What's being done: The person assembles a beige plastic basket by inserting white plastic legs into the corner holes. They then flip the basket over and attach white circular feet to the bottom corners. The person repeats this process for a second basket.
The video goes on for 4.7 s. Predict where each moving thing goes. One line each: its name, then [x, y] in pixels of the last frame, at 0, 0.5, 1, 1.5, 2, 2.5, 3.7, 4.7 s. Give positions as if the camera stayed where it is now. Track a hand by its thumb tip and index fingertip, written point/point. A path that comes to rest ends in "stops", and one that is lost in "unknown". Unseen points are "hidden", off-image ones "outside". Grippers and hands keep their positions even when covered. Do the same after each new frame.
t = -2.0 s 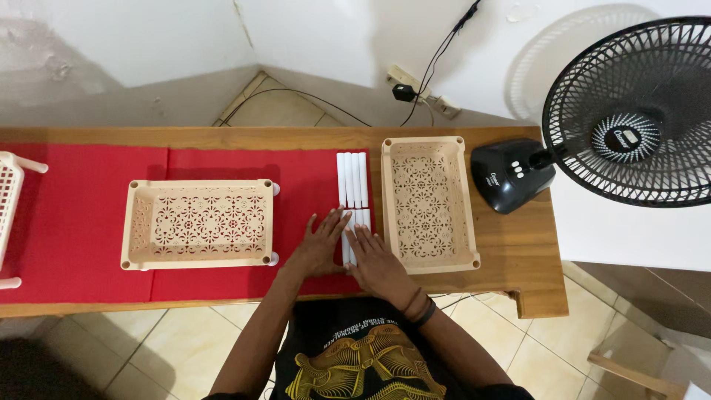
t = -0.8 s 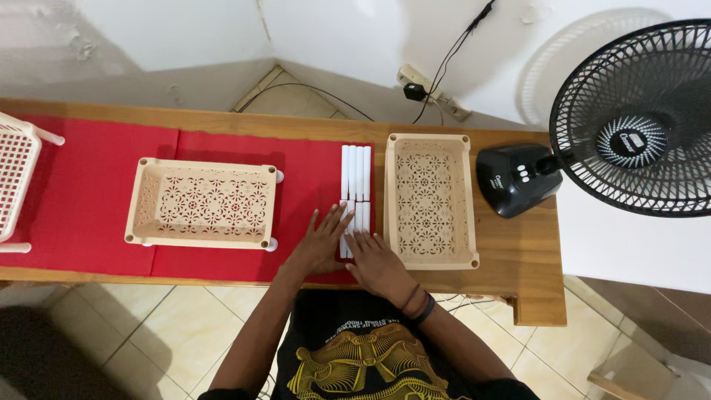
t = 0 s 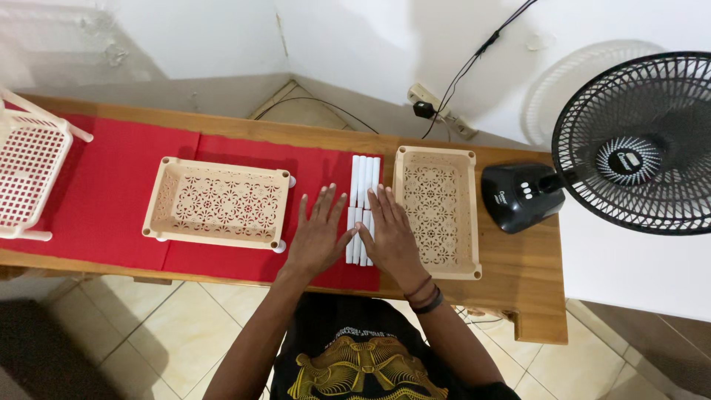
beige patterned plastic basket: [219, 204] [219, 204] [219, 204] [219, 204] [219, 204] [219, 204] [227, 188] [187, 201]
left hand: [356, 229]/[341, 192] [314, 219]/[299, 188] [243, 209]/[228, 178] [196, 198]/[186, 167] [204, 198]/[198, 171] [201, 195]/[196, 170] [178, 228]/[182, 190] [142, 190]/[161, 174]
right hand: [358, 223]/[373, 191] [331, 216]/[345, 180] [266, 208]/[279, 173] [222, 193]/[238, 162] [258, 201]/[271, 175] [257, 200]/[269, 176] [258, 235]/[269, 194] [238, 192]/[250, 179]

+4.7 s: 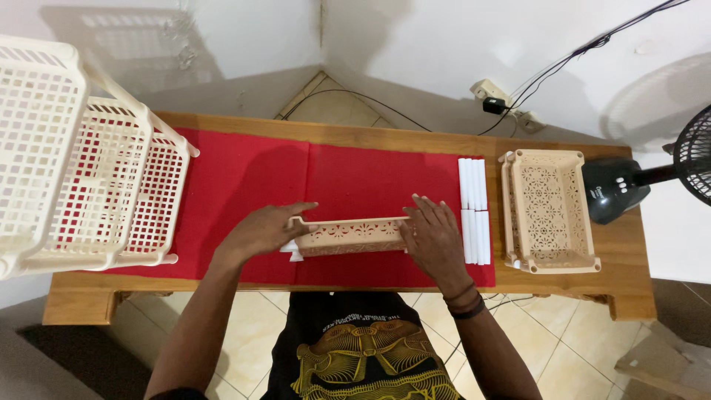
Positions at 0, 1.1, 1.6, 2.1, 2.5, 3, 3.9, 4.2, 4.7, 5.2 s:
beige patterned plastic basket: [350, 236] [362, 225] [358, 218] [359, 223] [355, 221] [354, 214] stops
white round plastic foot: hidden hidden hidden [420, 259] [419, 253] [417, 245] stops
white round plastic foot: [288, 247] hidden hidden hidden hidden [299, 174] stops
left hand: [313, 228]/[311, 205] [341, 241]/[343, 199] [341, 227]/[343, 183] [350, 212]/[349, 179] [345, 198]/[340, 181] [352, 223]/[339, 194] [365, 228]/[363, 204] [405, 248]/[408, 215] [408, 246]/[415, 216] [412, 248]/[412, 216]
right hand: [400, 224]/[408, 210] [372, 240]/[395, 194] [371, 227]/[388, 179] [376, 190]/[389, 175] [368, 194]/[379, 171] [358, 212]/[373, 184] [382, 233]/[393, 206] [400, 246]/[412, 218] [412, 250]/[416, 237] [416, 251]/[414, 241]

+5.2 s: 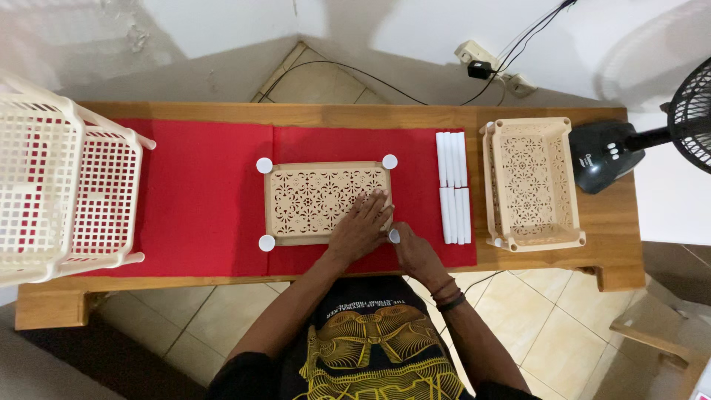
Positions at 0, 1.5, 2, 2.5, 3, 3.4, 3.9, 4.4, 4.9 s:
white round plastic foot: [394, 236] [397, 224] [412, 225] [444, 233] [446, 237] [439, 238] stops
left hand: [392, 238]/[390, 204] [386, 234]/[389, 227] [401, 234]/[405, 219] [435, 242]/[444, 222] [438, 245]/[443, 229] [435, 245]/[438, 232] [432, 246]/[436, 231] [427, 244]/[434, 229] [434, 247]/[439, 227]
right hand: [396, 240]/[393, 231] [388, 233]/[398, 209] [403, 235]/[416, 217] [437, 241]/[454, 224] [443, 249]/[458, 233] [438, 248]/[451, 233] stops

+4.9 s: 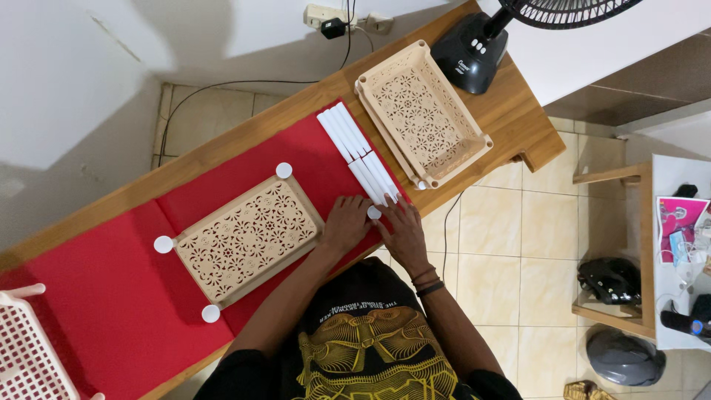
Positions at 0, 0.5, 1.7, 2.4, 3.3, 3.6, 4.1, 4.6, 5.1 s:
white round plastic foot: [211, 313] [211, 313] [211, 313] [211, 313] [212, 303] [213, 302] [206, 306] [195, 315] [206, 298]
left hand: [374, 223]/[370, 203] [376, 237]/[366, 188] [254, 271]/[211, 246] [219, 307]/[176, 292] [213, 317]/[197, 303] [214, 316]/[199, 304] [211, 319]/[198, 308] [200, 321]/[180, 313] [206, 303]/[190, 292]
right hand: [375, 224]/[378, 204] [376, 222]/[384, 196] [255, 272]/[244, 235] [216, 310]/[197, 285] [207, 322]/[194, 303] [210, 320]/[197, 299] [212, 321]/[200, 299] [202, 327]/[189, 305] [215, 311]/[198, 286]

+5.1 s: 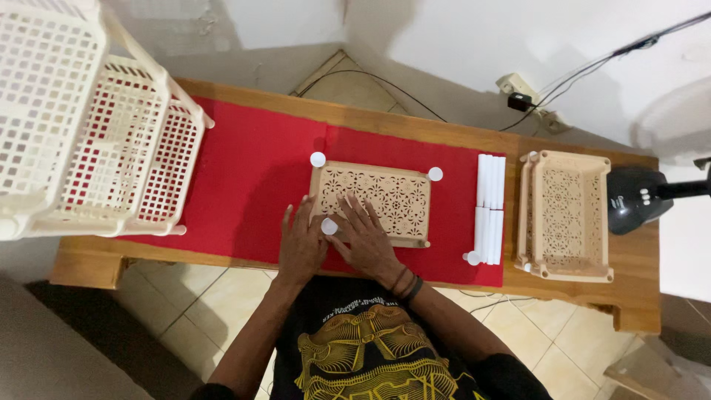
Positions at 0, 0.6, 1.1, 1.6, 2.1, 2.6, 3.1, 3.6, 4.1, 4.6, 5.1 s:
white round plastic foot: [329, 226] [408, 222] [470, 238] [489, 245] [485, 241] [478, 239] [475, 240] [472, 239] [474, 242] [469, 242] [467, 240]
left hand: [326, 229]/[322, 212] [401, 229]/[407, 210] [458, 243]/[472, 228] [479, 250]/[494, 235] [476, 248]/[488, 231] [464, 251]/[480, 230] [463, 257]/[477, 230] [463, 258]/[477, 229] [472, 247]/[484, 237] [468, 247]/[477, 237] [465, 254]/[479, 229]
right hand: [329, 240]/[331, 213] [406, 234]/[417, 212] [468, 248]/[485, 230] [487, 253]/[504, 240] [481, 247]/[498, 234] [476, 245]/[492, 234] [472, 246]/[486, 235] [472, 251]/[492, 234] [473, 262]/[488, 249] [472, 262]/[488, 248] [477, 260]/[495, 247]

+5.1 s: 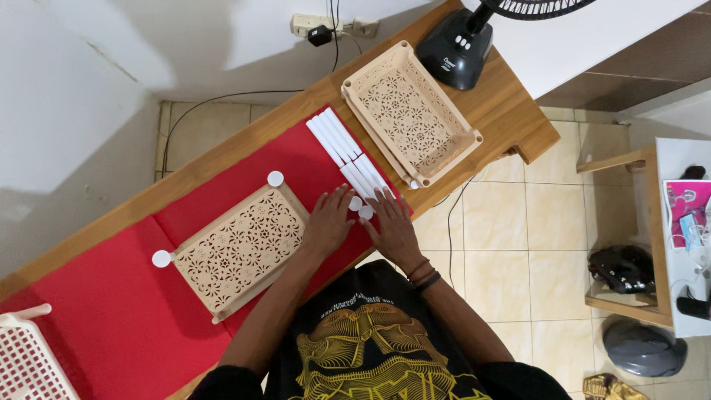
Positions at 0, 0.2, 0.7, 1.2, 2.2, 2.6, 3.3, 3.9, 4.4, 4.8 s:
left hand: [353, 221]/[349, 191] [352, 211]/[341, 181] [306, 210]/[282, 181] [212, 262]/[176, 243] [166, 270]/[133, 255] [166, 260]/[140, 241] [190, 267]/[149, 255] [175, 262]/[148, 253] [190, 266]/[155, 254] [179, 260]/[154, 254]
right hand: [361, 222]/[369, 198] [361, 213]/[371, 185] [312, 211]/[320, 173] [222, 255]/[211, 217] [157, 277]/[148, 239] [149, 265]/[140, 236] [150, 261]/[146, 241] [162, 260]/[163, 237] [150, 260]/[150, 247] [146, 263]/[145, 242]

